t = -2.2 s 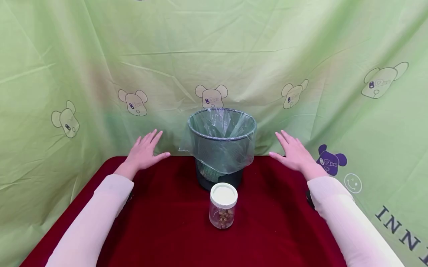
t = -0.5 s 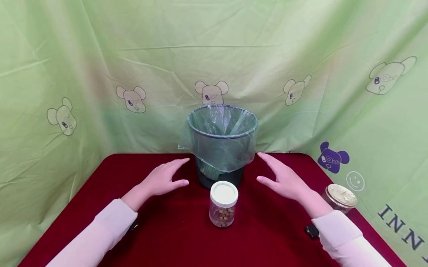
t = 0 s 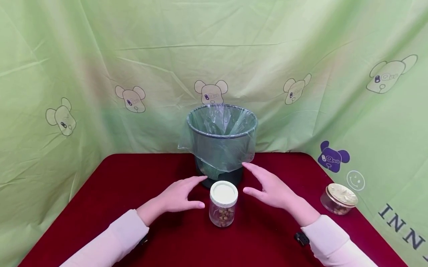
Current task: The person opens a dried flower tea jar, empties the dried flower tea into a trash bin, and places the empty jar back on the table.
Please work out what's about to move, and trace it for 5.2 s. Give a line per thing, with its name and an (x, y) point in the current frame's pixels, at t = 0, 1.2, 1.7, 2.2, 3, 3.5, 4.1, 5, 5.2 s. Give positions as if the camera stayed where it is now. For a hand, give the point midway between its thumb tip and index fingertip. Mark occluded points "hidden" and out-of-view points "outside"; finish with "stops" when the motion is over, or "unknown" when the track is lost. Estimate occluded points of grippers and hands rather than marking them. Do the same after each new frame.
left hand: (209, 191) (227, 194) stops
right hand: (249, 178) (229, 201) stops

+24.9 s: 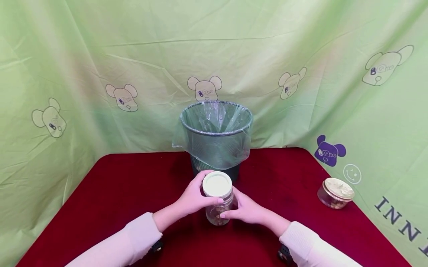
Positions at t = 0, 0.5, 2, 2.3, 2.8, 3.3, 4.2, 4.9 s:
white round jar lid: (217, 185) (201, 177) (196, 191) (197, 193) (197, 194) stops
left hand: (223, 188) (207, 180) (202, 195) (203, 197) (201, 200) (199, 202) (197, 188) (184, 133)

